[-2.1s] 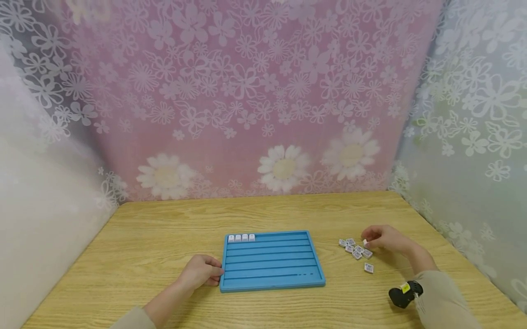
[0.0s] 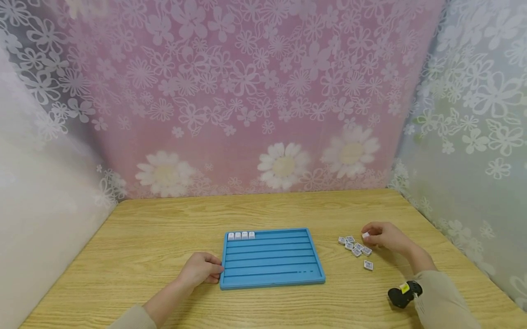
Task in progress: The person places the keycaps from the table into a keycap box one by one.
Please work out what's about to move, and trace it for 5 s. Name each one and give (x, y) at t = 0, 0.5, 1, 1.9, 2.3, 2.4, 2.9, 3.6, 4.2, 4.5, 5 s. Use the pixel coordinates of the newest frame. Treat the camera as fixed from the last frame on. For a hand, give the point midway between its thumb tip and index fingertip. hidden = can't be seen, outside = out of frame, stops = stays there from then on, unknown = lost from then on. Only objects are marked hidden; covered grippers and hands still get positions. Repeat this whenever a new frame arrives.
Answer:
white keycap: (366, 235) (363, 229) (343, 227) (322, 229) (315, 230) (314, 230) (304, 231) (283, 234) (275, 234) (274, 233) (269, 229)
right hand: (366, 235) (364, 228) (346, 225) (324, 230) (317, 231) (315, 231) (307, 232) (284, 235) (275, 236) (275, 233) (271, 230)

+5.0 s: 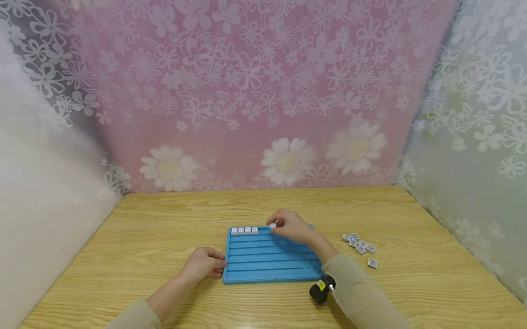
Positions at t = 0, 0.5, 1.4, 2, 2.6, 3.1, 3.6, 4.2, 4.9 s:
white keycap: (273, 226) (268, 224) (264, 224) (264, 224) (263, 228) stops

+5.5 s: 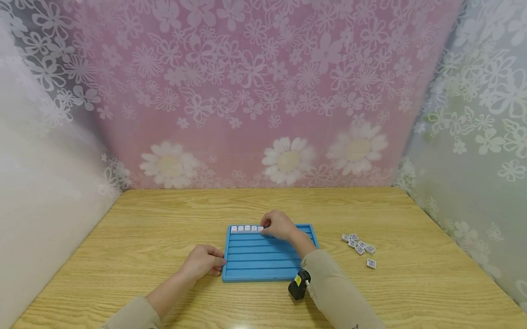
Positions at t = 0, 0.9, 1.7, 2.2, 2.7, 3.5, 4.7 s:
white keycap: (353, 238) (353, 238) (353, 238) (353, 238) (353, 236) (353, 232) (332, 226)
right hand: (266, 229) (294, 221) (355, 226) (357, 236) (354, 239) (354, 233) (333, 224)

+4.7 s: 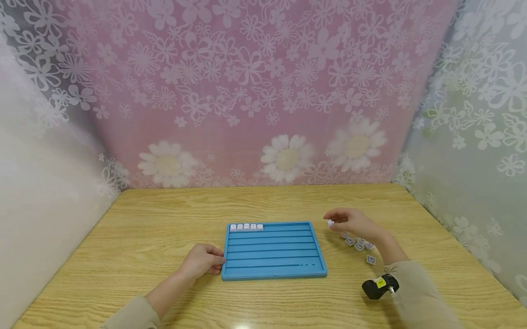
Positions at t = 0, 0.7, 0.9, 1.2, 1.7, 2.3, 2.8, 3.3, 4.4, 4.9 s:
white keycap: (331, 223) (318, 224) (316, 223) (309, 226) (304, 229) (295, 232) (289, 229) (283, 225) (270, 222) (268, 224)
right hand: (332, 222) (318, 224) (315, 224) (310, 226) (304, 231) (298, 233) (294, 230) (287, 225) (274, 222) (273, 225)

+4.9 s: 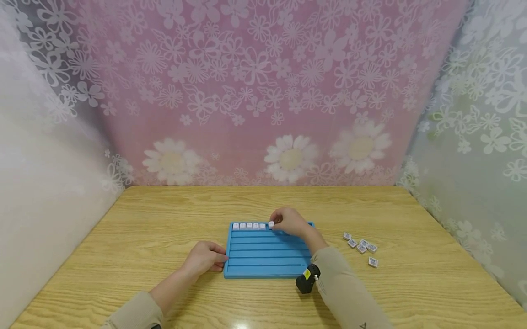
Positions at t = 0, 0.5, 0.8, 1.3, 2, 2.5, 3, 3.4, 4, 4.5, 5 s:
right hand: (276, 225) (276, 226) (276, 226) (274, 226) (275, 225) (302, 220) (331, 218) (345, 226) (348, 237) (348, 233) (346, 227)

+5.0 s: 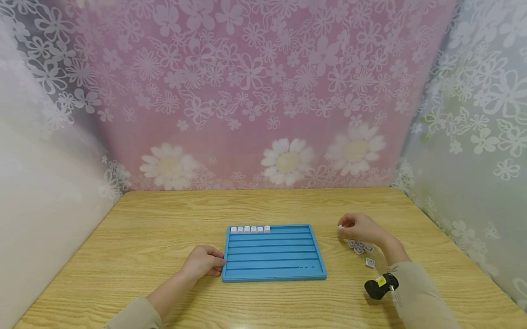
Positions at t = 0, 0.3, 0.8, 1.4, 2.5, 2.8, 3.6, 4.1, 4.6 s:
white keycap: (341, 228) (336, 226) (329, 226) (320, 228) (296, 220) (288, 219) (279, 221) (275, 227) (274, 228)
right hand: (343, 228) (338, 226) (331, 227) (323, 229) (300, 220) (292, 219) (284, 222) (280, 227) (279, 228)

